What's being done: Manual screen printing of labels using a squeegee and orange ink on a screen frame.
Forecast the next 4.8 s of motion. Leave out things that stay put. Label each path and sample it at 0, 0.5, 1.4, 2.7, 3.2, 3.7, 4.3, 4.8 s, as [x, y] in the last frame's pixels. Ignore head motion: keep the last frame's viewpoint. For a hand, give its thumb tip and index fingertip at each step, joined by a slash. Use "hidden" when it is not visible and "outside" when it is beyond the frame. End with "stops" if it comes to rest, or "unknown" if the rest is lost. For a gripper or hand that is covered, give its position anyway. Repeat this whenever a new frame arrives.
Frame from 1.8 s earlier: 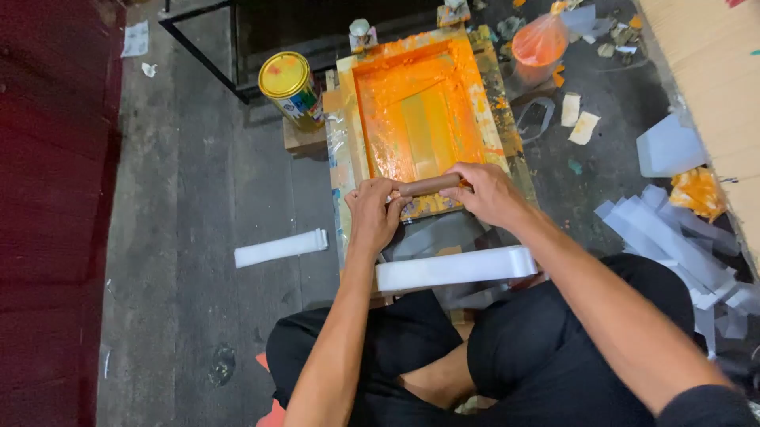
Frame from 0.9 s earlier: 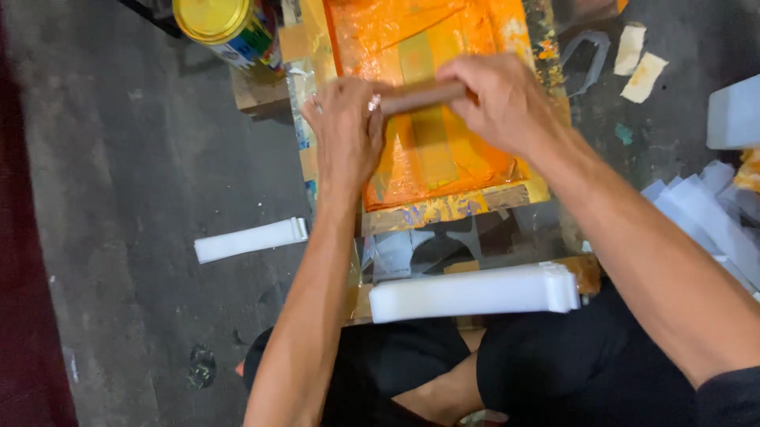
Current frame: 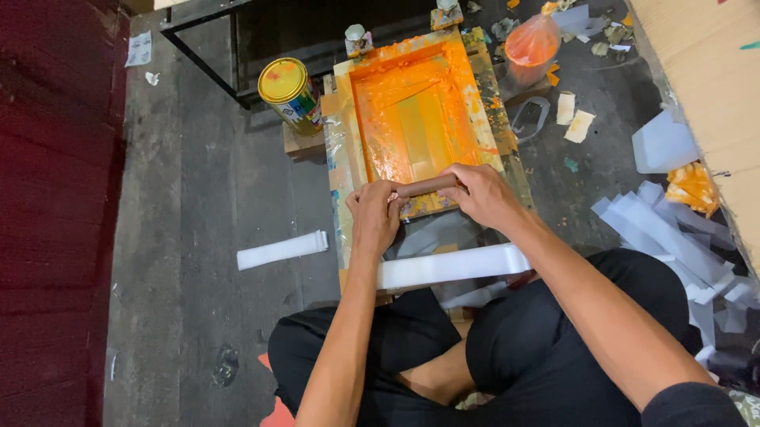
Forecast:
wooden squeegee: [425, 186] [423, 181] [416, 123] [425, 187] [412, 104] [415, 132] [425, 190] [422, 193]
left hand: [403, 199]/[404, 193] [397, 191]/[402, 181] [388, 133]/[393, 120] [402, 197]/[405, 189] [389, 113]/[394, 98] [387, 142]/[393, 127] [402, 203]/[408, 192] [401, 202]/[406, 196]
right hand: [440, 187]/[445, 185] [443, 173]/[436, 173] [432, 119]/[427, 118] [440, 185]/[442, 180] [432, 107]/[427, 98] [431, 128]/[425, 127] [452, 190]/[443, 183] [445, 192]/[439, 184]

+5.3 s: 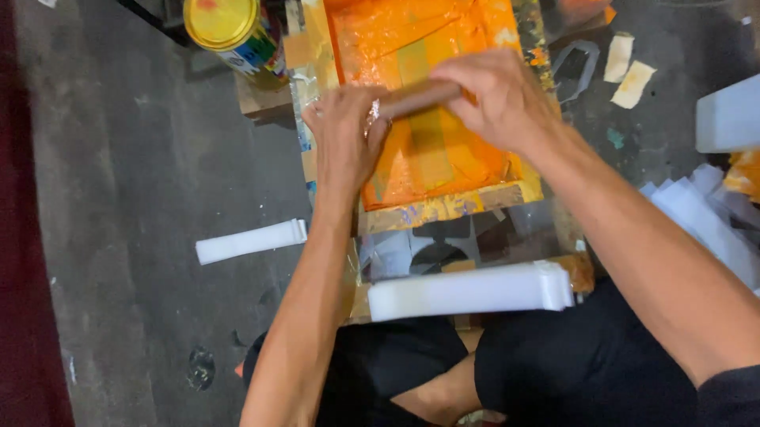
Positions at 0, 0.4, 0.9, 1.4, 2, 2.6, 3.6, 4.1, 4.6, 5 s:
wooden squeegee: [418, 98] [411, 40] [425, 174] [428, 189] [428, 206] [427, 209] [406, 94] [419, 178] [426, 202] [427, 203]
left hand: [383, 123]/[386, 93] [379, 53]/[379, 21] [389, 187]/[399, 170] [401, 200]/[405, 182] [397, 216]/[405, 194] [396, 217]/[401, 196] [374, 106]/[381, 86] [383, 189]/[394, 170] [395, 215]/[406, 196] [394, 218]/[405, 196]
right hand: [446, 93]/[432, 82] [442, 42]/[427, 16] [463, 176]/[443, 165] [458, 194]/[447, 182] [458, 212]/[448, 199] [455, 215]/[446, 197] [434, 97]/[421, 79] [456, 181]/[435, 163] [462, 207]/[445, 196] [461, 207]/[447, 194]

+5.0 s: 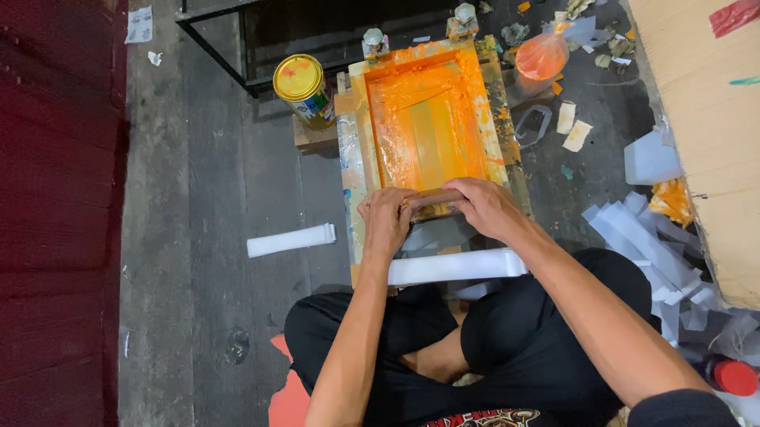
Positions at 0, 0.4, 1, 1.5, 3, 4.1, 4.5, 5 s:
wooden squeegee: [433, 198] [433, 188] [419, 118] [430, 180] [428, 160] [431, 191] [433, 198] [432, 198]
left hand: [410, 211]/[418, 194] [408, 194]/[414, 183] [399, 124]/[404, 112] [413, 187]/[413, 178] [404, 175]/[411, 156] [408, 198]/[416, 185] [410, 208]/[416, 192] [413, 209]/[415, 192]
right hand: [458, 200]/[448, 191] [460, 188]/[444, 177] [434, 118]/[425, 108] [446, 183]/[441, 174] [445, 160]/[438, 150] [459, 194]/[443, 184] [453, 199]/[443, 194] [452, 198]/[445, 192]

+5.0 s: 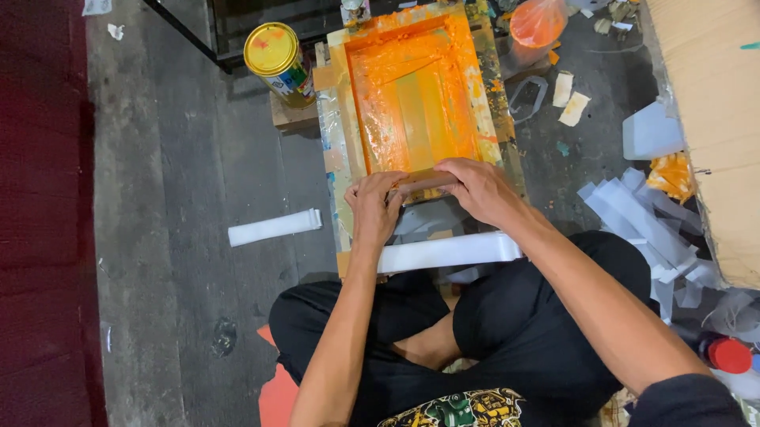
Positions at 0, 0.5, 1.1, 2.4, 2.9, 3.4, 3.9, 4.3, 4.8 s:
wooden squeegee: [425, 180] [412, 122] [410, 131] [422, 186] [412, 123] [407, 105] [424, 183] [423, 189] [426, 191]
left hand: [405, 192]/[407, 174] [384, 139]/[394, 122] [383, 144]/[396, 126] [396, 195]/[404, 179] [388, 135]/[396, 119] [386, 114]/[389, 98] [396, 194]/[406, 177] [396, 202]/[406, 185] [399, 197]/[404, 184]
right hand: [446, 180]/[438, 174] [430, 119]/[417, 115] [433, 135]/[417, 124] [445, 185]/[434, 177] [439, 122]/[420, 114] [430, 109]/[415, 97] [452, 185]/[436, 176] [448, 189]/[438, 182] [450, 189]/[439, 182]

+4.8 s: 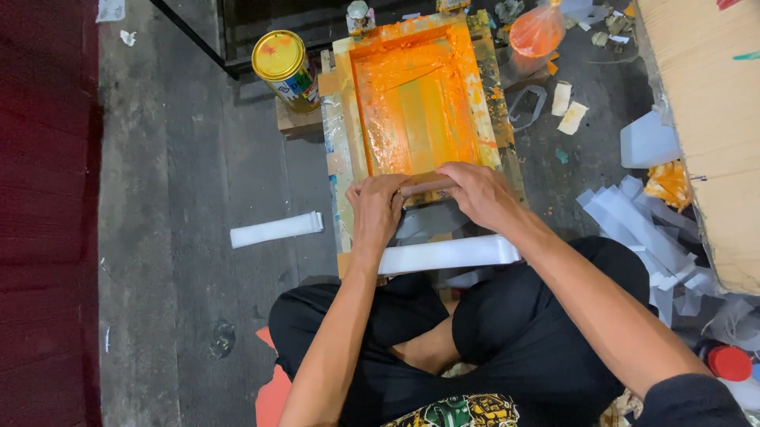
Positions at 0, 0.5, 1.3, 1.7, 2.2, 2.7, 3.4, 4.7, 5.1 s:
wooden squeegee: [426, 184] [411, 116] [419, 161] [423, 178] [425, 180] [478, 134] [480, 128] stops
wooden screen frame with orange ink: [416, 110] [416, 110] [416, 110] [416, 110] [416, 110] [410, 112] [421, 111] [423, 95] [415, 110]
left hand: [401, 190]/[406, 179] [390, 127]/[395, 115] [393, 173]/[403, 158] [400, 192]/[408, 176] [402, 191]/[406, 172] [407, 188]/[361, 157] [391, 207]/[358, 166] [382, 178]/[334, 134] [384, 204]/[350, 167]
right hand: [449, 183]/[439, 175] [431, 114]/[417, 109] [443, 161]/[428, 150] [448, 177]/[439, 176] [438, 186]/[438, 176] [473, 142]/[489, 153] [458, 218]/[468, 221] [476, 214]/[467, 212] [481, 203]/[474, 198]

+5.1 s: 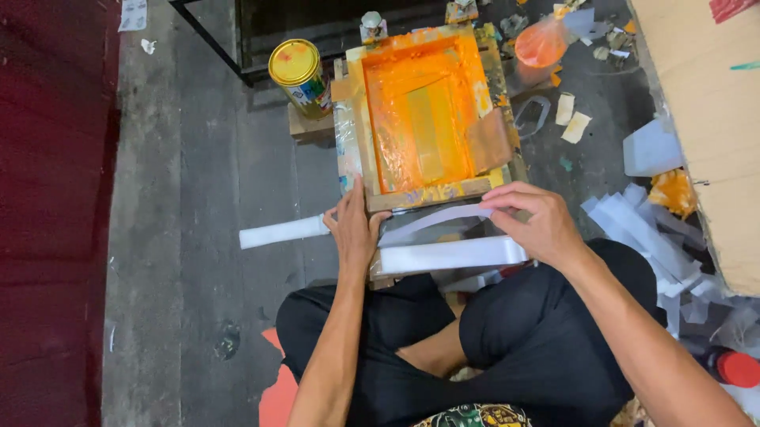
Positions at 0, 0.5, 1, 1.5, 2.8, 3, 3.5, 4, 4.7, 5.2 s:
translucent white label strip: [435, 218] [352, 230] [273, 232] [285, 212] [274, 230] stops
translucent white label strip: hidden hidden hidden hidden [441, 248] [441, 248] [439, 246] [433, 233] [458, 223] [460, 225]
left hand: [391, 212]/[358, 174] [370, 198]/[367, 226] [273, 244]/[263, 246] [267, 221]/[258, 214] [417, 264]/[399, 227] [421, 262]/[399, 225] [425, 257]/[420, 230] [396, 248]/[399, 240] [400, 239]/[402, 234] [369, 215]/[356, 197]
right hand: [491, 213]/[483, 208] [394, 216]/[379, 213] [334, 208]/[321, 195] [337, 201]/[333, 190] [445, 248]/[439, 239] [443, 241]/[442, 238] [441, 242]/[447, 242] [467, 237]/[468, 214] [517, 222]/[512, 200] [524, 231]/[505, 219]

